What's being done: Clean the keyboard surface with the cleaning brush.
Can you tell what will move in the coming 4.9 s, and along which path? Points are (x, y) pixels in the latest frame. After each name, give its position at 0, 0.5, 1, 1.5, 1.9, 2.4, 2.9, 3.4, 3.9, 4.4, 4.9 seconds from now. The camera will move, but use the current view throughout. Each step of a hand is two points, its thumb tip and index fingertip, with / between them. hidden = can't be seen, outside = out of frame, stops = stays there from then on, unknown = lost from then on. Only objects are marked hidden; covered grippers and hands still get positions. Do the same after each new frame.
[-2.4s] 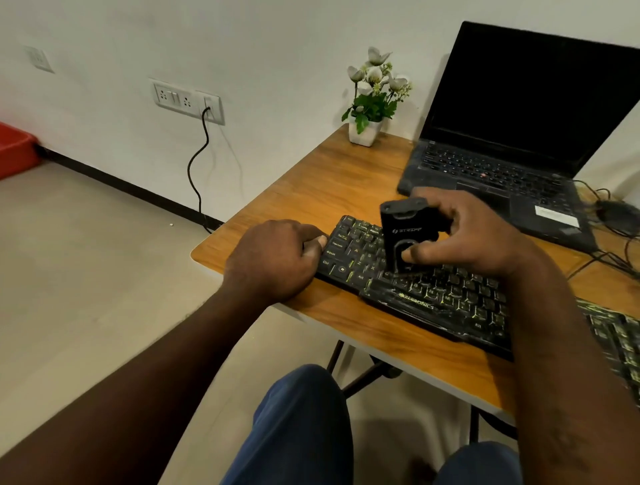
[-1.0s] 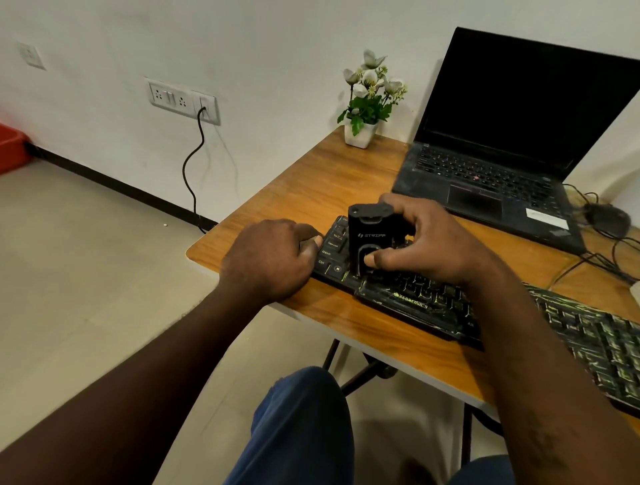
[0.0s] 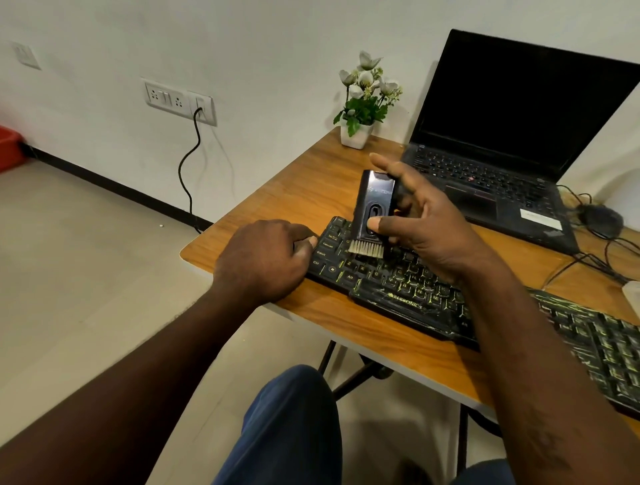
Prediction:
black cleaning brush: (373, 212) (363, 233) (366, 210) (350, 229) (345, 233) (344, 242) (350, 230) (363, 243) (363, 235) (364, 230) (367, 260)
right hand: (371, 223)/(376, 153) (363, 246)/(352, 176) (361, 228)/(363, 167) (350, 246)/(340, 186) (348, 249)/(338, 189) (346, 255)/(332, 196) (349, 246)/(341, 186) (367, 256)/(350, 200) (363, 251)/(350, 194) (362, 244)/(355, 186) (367, 279)/(356, 216)

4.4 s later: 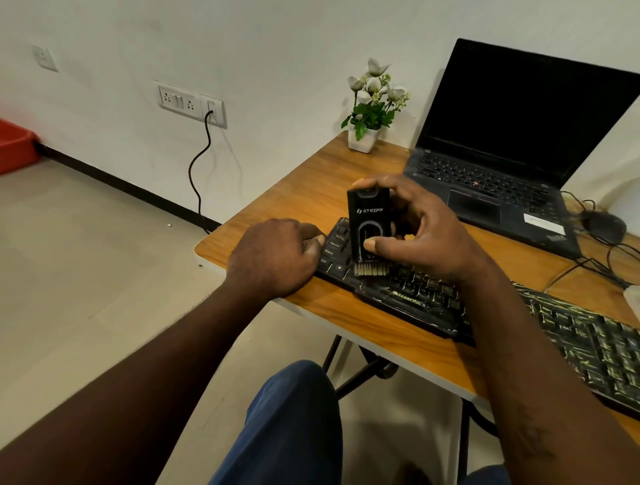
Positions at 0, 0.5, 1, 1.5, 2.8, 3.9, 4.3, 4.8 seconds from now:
black cleaning brush: (371, 229) (374, 257) (474, 298) (384, 282) (502, 328) (465, 321) (525, 339) (566, 360)
left hand: (320, 233)/(318, 247) (319, 233)/(316, 249) (350, 223)/(349, 211) (362, 233)/(353, 215) (357, 236)/(355, 216) (354, 237)/(355, 217) (439, 296)/(430, 268) (455, 330)/(446, 284)
right hand: (369, 243)/(363, 187) (373, 276)/(364, 215) (454, 316)/(491, 253) (370, 296)/(410, 246) (471, 331)/(553, 304) (442, 331)/(505, 290) (497, 350)/(578, 315) (533, 360)/(624, 339)

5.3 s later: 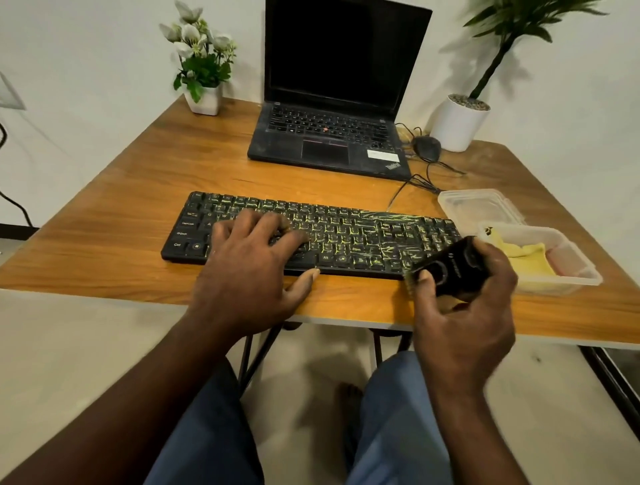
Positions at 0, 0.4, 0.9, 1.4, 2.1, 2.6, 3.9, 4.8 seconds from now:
black cleaning brush: (447, 270) (430, 270) (474, 274) (513, 278) (413, 271) (512, 277) (456, 204) (478, 253)
black keyboard with yellow-green markings: (322, 238) (322, 238) (322, 238) (328, 236) (305, 238) (285, 238) stops
left hand: (315, 270)/(299, 234) (326, 272)/(307, 234) (357, 291)/(363, 267) (365, 284)/(360, 266) (344, 279)/(332, 271) (338, 270)/(310, 272) (382, 286)/(369, 281) (383, 286)/(367, 279)
right hand: (427, 273)/(482, 243) (408, 275)/(458, 240) (450, 279)/(503, 247) (488, 283)/(555, 250) (399, 287)/(443, 236) (485, 286)/(546, 240) (444, 215)/(466, 166) (470, 259)/(480, 208)

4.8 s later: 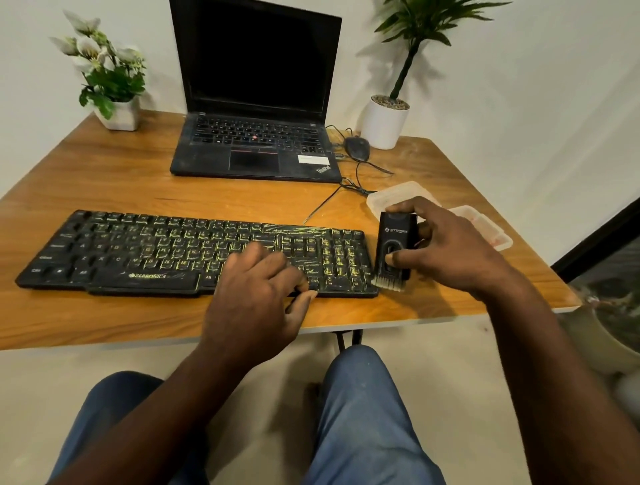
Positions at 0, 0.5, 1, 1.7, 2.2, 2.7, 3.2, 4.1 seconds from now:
black cleaning brush: (394, 249) (394, 260) (386, 252) (381, 241) (365, 234) (364, 234) (363, 198) (362, 194)
right hand: (388, 256)/(392, 208) (389, 271)/(396, 218) (382, 261)/(385, 206) (372, 260)/(374, 204) (364, 252)/(348, 198) (364, 249)/(351, 196) (359, 217)/(355, 167) (356, 211)/(360, 165)

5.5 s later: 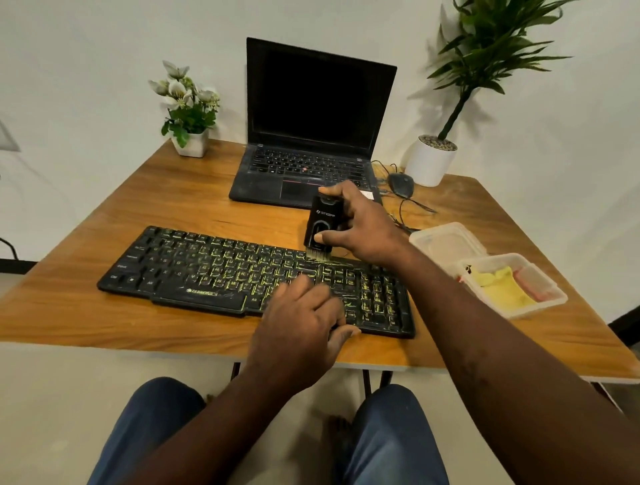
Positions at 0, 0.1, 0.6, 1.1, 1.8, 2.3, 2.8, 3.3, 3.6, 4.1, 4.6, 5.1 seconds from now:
black cleaning brush: (323, 225) (342, 226) (330, 223) (326, 222) (307, 218) (322, 224) (301, 241) (310, 234) (236, 238) (249, 230) (228, 228) (225, 221)
left hand: (354, 327)/(336, 319) (354, 328)/(335, 319) (376, 325)/(356, 320) (379, 321)/(363, 311) (223, 307)/(214, 256) (225, 312)/(207, 246) (226, 313)/(201, 230) (217, 314)/(187, 218) (218, 319)/(184, 216) (187, 315)/(146, 206) stops
right hand: (322, 237)/(326, 194) (340, 240)/(337, 198) (327, 239)/(324, 193) (321, 235)/(325, 187) (308, 233)/(304, 186) (316, 242)/(314, 210) (297, 261)/(302, 236) (307, 258)/(311, 232) (232, 256)/(241, 233) (243, 252)/(254, 227) (226, 250)/(232, 220) (220, 244)/(223, 214)

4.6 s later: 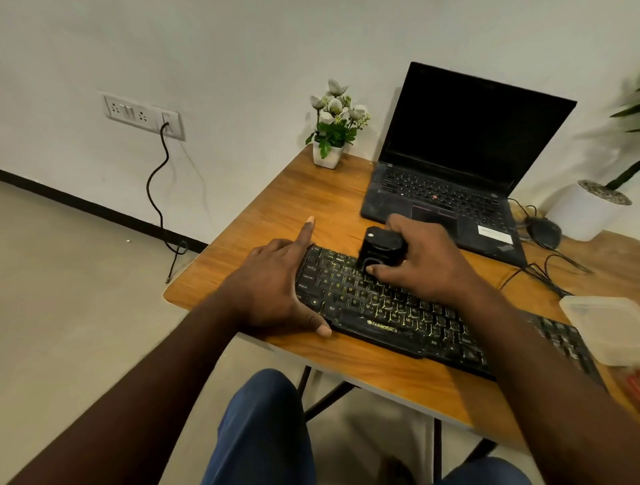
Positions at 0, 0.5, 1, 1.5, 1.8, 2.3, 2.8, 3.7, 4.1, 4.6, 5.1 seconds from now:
black cleaning brush: (380, 251) (378, 244) (328, 230) (337, 221) (343, 217) (366, 229) (390, 236) (341, 220) (342, 223) (338, 224) (337, 234)
left hand: (331, 334)/(311, 215) (329, 332)/(308, 215) (330, 327)/(303, 213) (329, 325)/(303, 210) (330, 326)/(310, 213) (333, 328)/(320, 234) (337, 327)/(324, 237) (337, 326)/(319, 226) (339, 327)/(318, 224) (339, 327)/(319, 227) (339, 328)/(320, 234)
right hand: (372, 271)/(386, 244) (368, 265)/(379, 236) (322, 250)/(329, 220) (332, 238)/(342, 213) (337, 229)/(345, 205) (366, 240)/(365, 226) (391, 248)/(384, 228) (337, 235)/(341, 211) (344, 237)/(344, 210) (338, 240)/(341, 212) (336, 253)/(341, 224)

